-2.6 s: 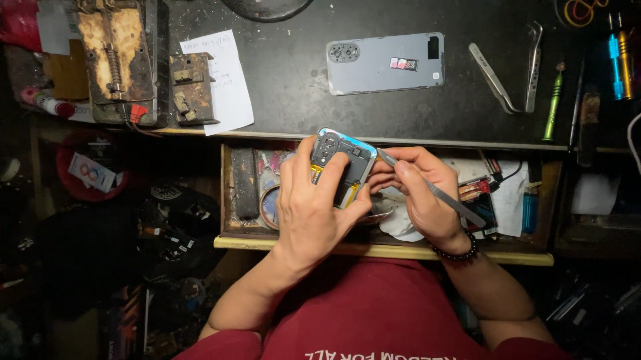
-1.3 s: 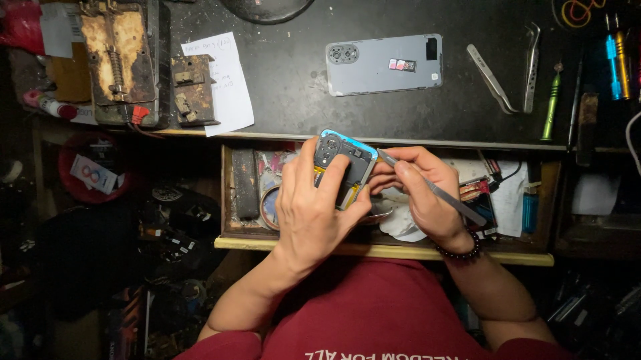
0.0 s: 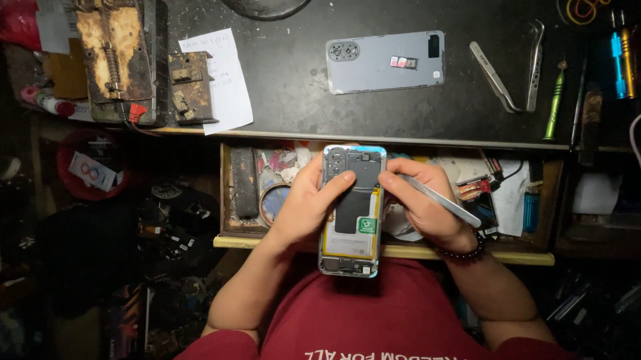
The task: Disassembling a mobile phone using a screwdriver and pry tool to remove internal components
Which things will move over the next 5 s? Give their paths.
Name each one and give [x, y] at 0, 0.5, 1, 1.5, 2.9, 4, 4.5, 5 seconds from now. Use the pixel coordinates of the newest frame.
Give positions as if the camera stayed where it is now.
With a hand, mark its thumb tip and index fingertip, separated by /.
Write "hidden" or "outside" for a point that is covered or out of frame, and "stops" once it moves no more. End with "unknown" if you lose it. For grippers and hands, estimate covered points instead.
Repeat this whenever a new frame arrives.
smartphone with exposed battery and internals: [352, 211] [349, 206] [354, 208] [352, 208] [352, 212] [354, 216] [352, 219] [354, 188]
flat metal scalpel-like pry tool: [433, 195] [451, 186] [442, 188] [441, 193] [444, 195] [434, 185] [440, 179] [440, 221]
left hand: [350, 174]/[354, 156] [345, 171]/[350, 170] [354, 165]/[368, 157] [317, 145]/[359, 133] [316, 141]/[368, 136] [330, 147]/[382, 145] [329, 145]/[382, 149] [380, 220]/[325, 154]
right hand: [381, 169]/[375, 178] [437, 147]/[403, 134] [413, 151]/[392, 149] [432, 159]/[404, 137] [424, 152]/[395, 138] [396, 162]/[389, 173] [393, 158]/[381, 172] [394, 189]/[397, 175]

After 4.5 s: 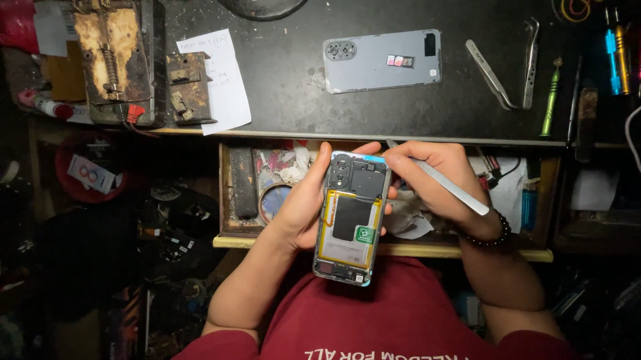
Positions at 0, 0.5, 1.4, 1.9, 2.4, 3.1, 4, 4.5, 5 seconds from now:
smartphone with exposed battery and internals: [352, 218] [353, 186] [333, 172] [331, 173] [333, 171] [342, 175] stops
flat metal scalpel-like pry tool: [438, 177] [438, 218] [402, 215] [406, 229] [399, 221] [397, 216] [404, 218] [407, 219] [416, 207]
left hand: [328, 144]/[381, 148] [379, 218]/[324, 153] [356, 190]/[334, 181] [355, 194]/[341, 188] [355, 194]/[341, 186] [362, 198]/[353, 189] [366, 197]/[358, 187] stops
right hand: [391, 157]/[379, 171] [393, 187]/[396, 173] [383, 201]/[371, 168] [371, 211]/[357, 197] [370, 206]/[353, 195] [375, 204]/[361, 195] [379, 203]/[365, 195] [379, 207]/[366, 198] [379, 198]/[364, 202]

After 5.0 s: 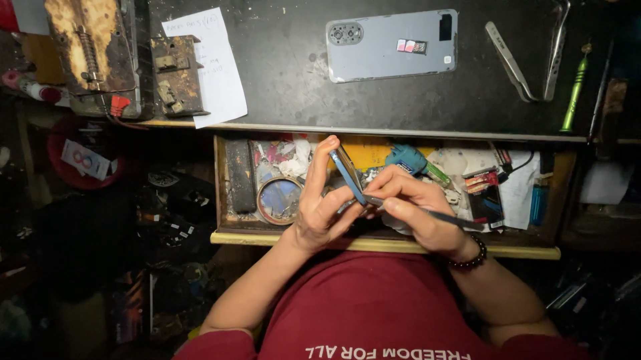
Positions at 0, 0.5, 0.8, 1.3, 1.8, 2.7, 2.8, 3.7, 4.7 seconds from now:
smartphone with exposed battery and internals: [349, 175] [350, 176] [349, 176] [350, 176] [346, 186] [358, 168] [357, 171] [370, 181] [367, 190]
flat metal scalpel-like pry tool: [425, 213] [407, 236] [411, 226] [422, 222] [410, 218] [457, 204] [478, 201] [427, 172] [397, 162]
left hand: [366, 201]/[364, 186] [369, 202]/[361, 191] [367, 202]/[363, 189] [367, 202]/[362, 190] [374, 217]/[357, 205] [354, 142]/[372, 117] [353, 146]/[373, 122] [324, 132]/[365, 107] [326, 142]/[370, 121]
right hand: [385, 202]/[368, 206] [379, 216]/[366, 199] [382, 212]/[368, 202] [386, 208]/[369, 200] [398, 213]/[376, 188] [415, 180]/[405, 147] [436, 174]/[444, 123] [432, 180]/[437, 121] [400, 163]/[386, 140]

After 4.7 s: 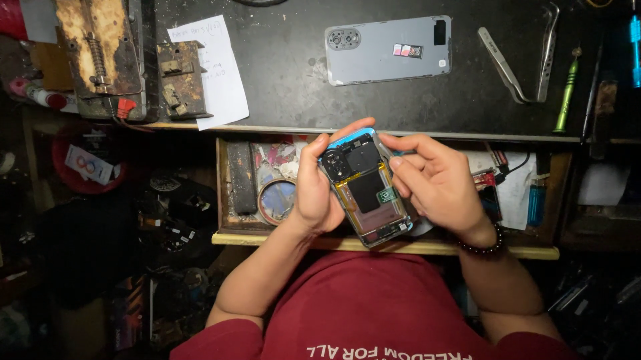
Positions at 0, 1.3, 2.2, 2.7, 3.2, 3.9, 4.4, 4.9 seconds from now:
smartphone with exposed battery and internals: [366, 188] [364, 190] [363, 193] [352, 202] [356, 199] [348, 206] [351, 201] [354, 201]
flat metal scalpel-like pry tool: [395, 160] hidden hidden hidden [389, 170] [388, 173] [388, 169] [388, 165]
left hand: [326, 141]/[367, 121] [325, 159]/[360, 132] [327, 151]/[365, 130] [332, 151]/[375, 136] [327, 149]/[373, 133] [339, 161]/[383, 153] [335, 155]/[373, 140] [340, 162]/[376, 143]
right hand: [397, 161]/[383, 139] [394, 168]/[378, 154] [393, 168]/[378, 154] [391, 171]/[371, 156] [395, 176]/[380, 151] [395, 174]/[378, 168] [393, 175]/[371, 159] [389, 165]/[379, 160]

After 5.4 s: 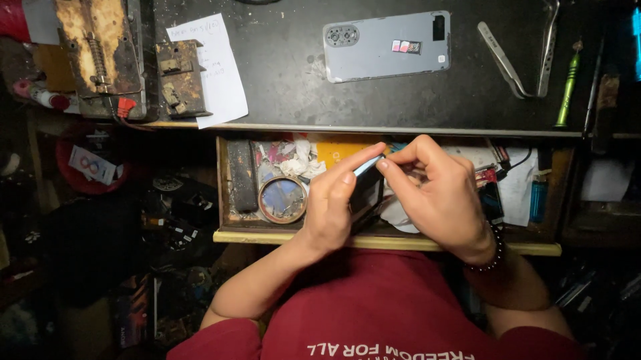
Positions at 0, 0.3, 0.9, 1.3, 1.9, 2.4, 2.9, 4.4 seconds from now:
smartphone with exposed battery and internals: [365, 190] [366, 190] [361, 195] [363, 195] [363, 197] [372, 197] [369, 195] [369, 212]
flat metal scalpel-like pry tool: hidden hidden hidden hidden hidden hidden [407, 209] [393, 214]
left hand: [348, 173]/[382, 148] [347, 182]/[382, 151] [329, 159]/[367, 133] [329, 163]/[364, 137] [327, 169]/[366, 144] [358, 206]/[380, 161] [347, 191]/[384, 154] [335, 144]/[377, 144]
right hand: [388, 164]/[390, 162] [386, 166]/[387, 171] [381, 164]/[374, 152] [383, 162]/[377, 152] [378, 167]/[382, 144] [394, 167]/[394, 175] [390, 166]/[393, 172] [378, 184]/[375, 166]

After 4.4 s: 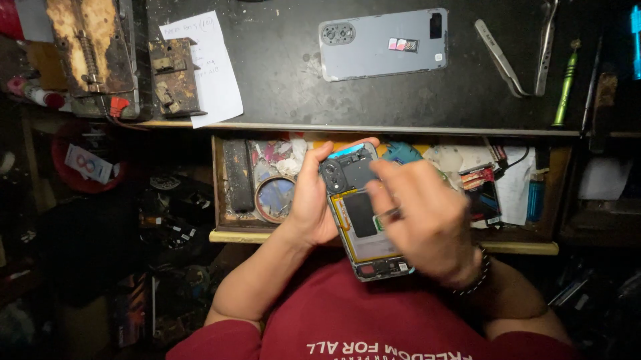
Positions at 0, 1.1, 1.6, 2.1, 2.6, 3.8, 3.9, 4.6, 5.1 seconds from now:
smartphone with exposed battery and internals: [367, 212] [375, 201] [373, 210] [375, 210] [373, 205] [365, 197] [365, 197] [358, 190] [358, 186]
flat metal scalpel-like pry tool: [391, 214] hidden hidden hidden hidden hidden hidden [416, 178] [416, 176]
left hand: [332, 143]/[374, 143] [375, 148]/[372, 145] [358, 144]/[360, 151] [333, 136]/[342, 135] [321, 153]/[313, 172] [327, 168]/[324, 159] [328, 169]/[325, 160] [323, 165]/[322, 156] [323, 165]/[323, 152]
right hand: [375, 184]/[373, 165] [390, 183]/[389, 195] [383, 186]/[389, 206] [387, 184]/[395, 206] [385, 184]/[395, 204] [383, 174]/[388, 193] [382, 175]/[387, 194] [382, 165]/[392, 194] [385, 162]/[393, 189]

